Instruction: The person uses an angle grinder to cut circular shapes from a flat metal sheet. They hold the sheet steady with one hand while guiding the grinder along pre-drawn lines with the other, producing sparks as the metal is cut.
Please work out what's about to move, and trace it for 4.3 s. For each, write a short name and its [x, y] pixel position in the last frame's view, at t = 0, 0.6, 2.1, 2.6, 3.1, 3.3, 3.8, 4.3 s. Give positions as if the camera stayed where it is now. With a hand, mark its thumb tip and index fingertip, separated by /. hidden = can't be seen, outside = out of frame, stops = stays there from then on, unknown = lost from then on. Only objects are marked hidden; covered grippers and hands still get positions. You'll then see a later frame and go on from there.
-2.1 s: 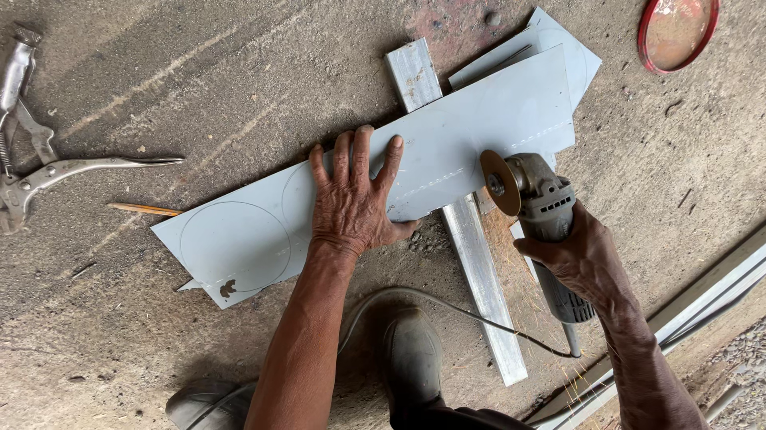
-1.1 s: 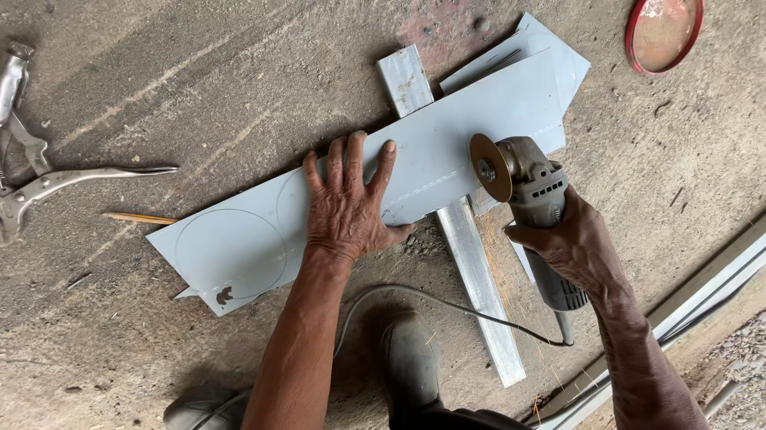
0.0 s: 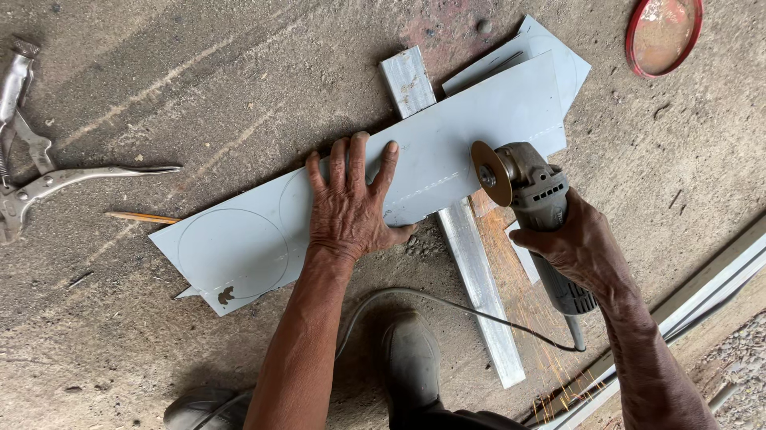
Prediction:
gray corded angle grinder: [542, 217] [541, 210] [536, 209] [536, 203] [537, 201] [536, 204] [534, 191] [534, 196]
right hand: [518, 240]/[542, 207] [514, 234]/[536, 195] [508, 232]/[530, 196] [509, 226]/[534, 197] [508, 225]/[533, 191] [509, 227]/[533, 196] [504, 217]/[528, 185] [507, 220]/[533, 189]

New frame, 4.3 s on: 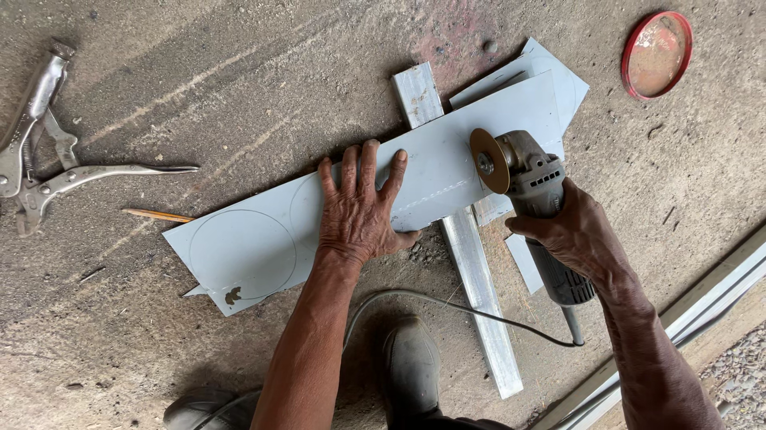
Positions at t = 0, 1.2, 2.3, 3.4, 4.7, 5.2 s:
gray corded angle grinder: [539, 205] [538, 193] [533, 204] [537, 195] [528, 185] [528, 186]
left hand: [414, 236]/[400, 154] [413, 236]/[399, 154] [412, 237]/[399, 155] [413, 236]/[398, 157] [409, 245]/[392, 169] [410, 245]/[393, 169]
right hand: [512, 228]/[537, 199] [510, 218]/[534, 190] [505, 225]/[530, 195] [510, 221]/[531, 195] [501, 212]/[523, 181] [500, 213]/[518, 175]

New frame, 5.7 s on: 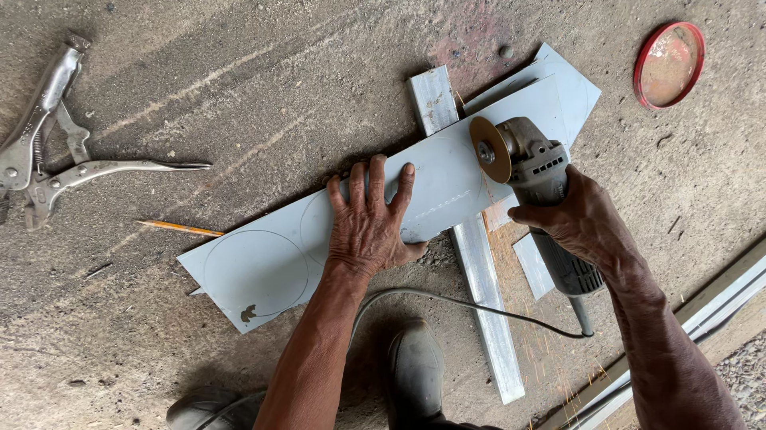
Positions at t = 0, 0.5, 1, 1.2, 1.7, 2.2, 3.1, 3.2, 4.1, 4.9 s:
gray corded angle grinder: [542, 192] [542, 182] [541, 187] [539, 189] [541, 175] [541, 180] [654, 246] [669, 251] [537, 251] [537, 253]
long metal sheet with drawn circles: [381, 205] [381, 204] [381, 204] [380, 203] [382, 204] [363, 212] [407, 184] [425, 172] [420, 168] [420, 168]
left hand: [421, 249]/[407, 170] [421, 248]/[407, 169] [421, 247]/[407, 169] [421, 248]/[407, 170] [421, 247]/[407, 169] [420, 245]/[406, 169] [474, 229]/[458, 132] [504, 230]/[478, 122] [405, 229]/[390, 146] [411, 233]/[388, 150]
right hand: [515, 219]/[536, 188] [513, 213]/[535, 181] [517, 215]/[538, 187] [514, 215]/[536, 188] [511, 206]/[535, 176] [511, 208]/[530, 179] [618, 256]/[630, 227] [633, 258]/[640, 240] [509, 268]/[531, 238] [513, 268]/[535, 240]

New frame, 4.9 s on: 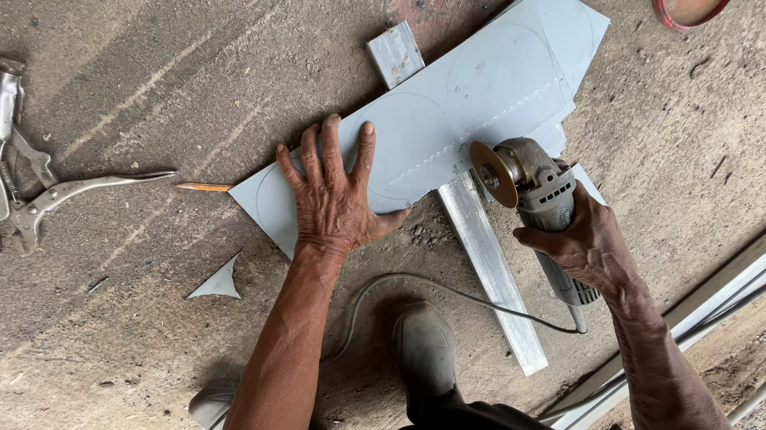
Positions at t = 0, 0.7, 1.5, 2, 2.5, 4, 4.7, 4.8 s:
gray corded angle grinder: [547, 216] [547, 214] [555, 219] [554, 218] [556, 219] [554, 202] stops
left hand: [405, 211]/[367, 127] [401, 212]/[365, 125] [409, 213]/[370, 122] [424, 212]/[372, 122] [418, 213]/[371, 123] stops

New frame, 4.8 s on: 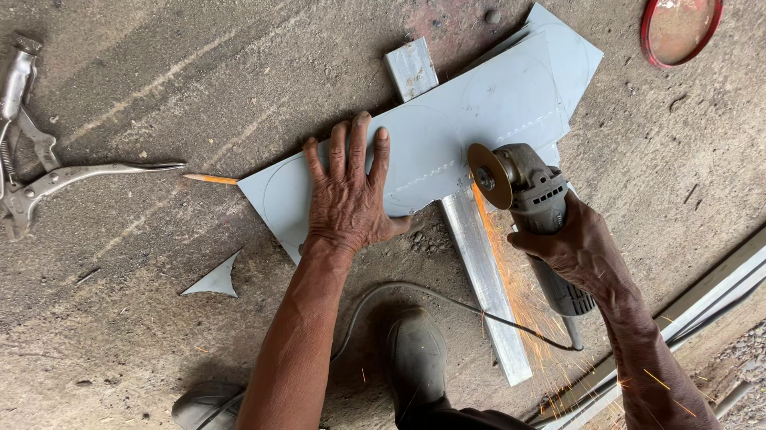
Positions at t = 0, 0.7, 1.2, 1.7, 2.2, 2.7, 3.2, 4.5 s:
gray corded angle grinder: [541, 220] [538, 226] [538, 209] [541, 215] [539, 211] [536, 211] [535, 210] [533, 203]
right hand: [516, 242]/[537, 214] [511, 249]/[535, 211] [509, 236]/[532, 201] [513, 239]/[535, 209] [509, 234]/[533, 202] [510, 238]/[533, 201] [507, 236]/[534, 201] [501, 229]/[523, 188]

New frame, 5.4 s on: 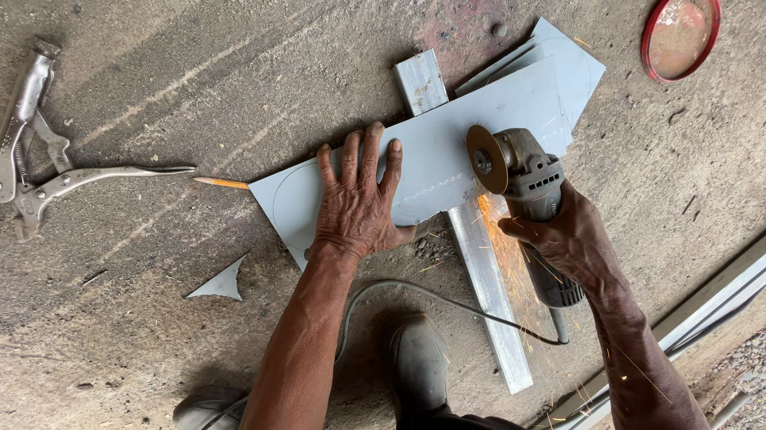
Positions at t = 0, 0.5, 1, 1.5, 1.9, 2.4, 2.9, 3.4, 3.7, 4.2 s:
gray corded angle grinder: [537, 207] [536, 202] [537, 199] [536, 197] [534, 195] [533, 195] [530, 191] [527, 190] [533, 190] [528, 174]
right hand: [502, 230]/[528, 196] [500, 226]/[524, 191] [504, 224]/[523, 184] [503, 222]/[529, 187] [503, 220]/[525, 187] [500, 218]/[523, 190] [499, 219]/[520, 185] [497, 217]/[518, 182] [505, 216]/[530, 185] [495, 201]/[518, 167]

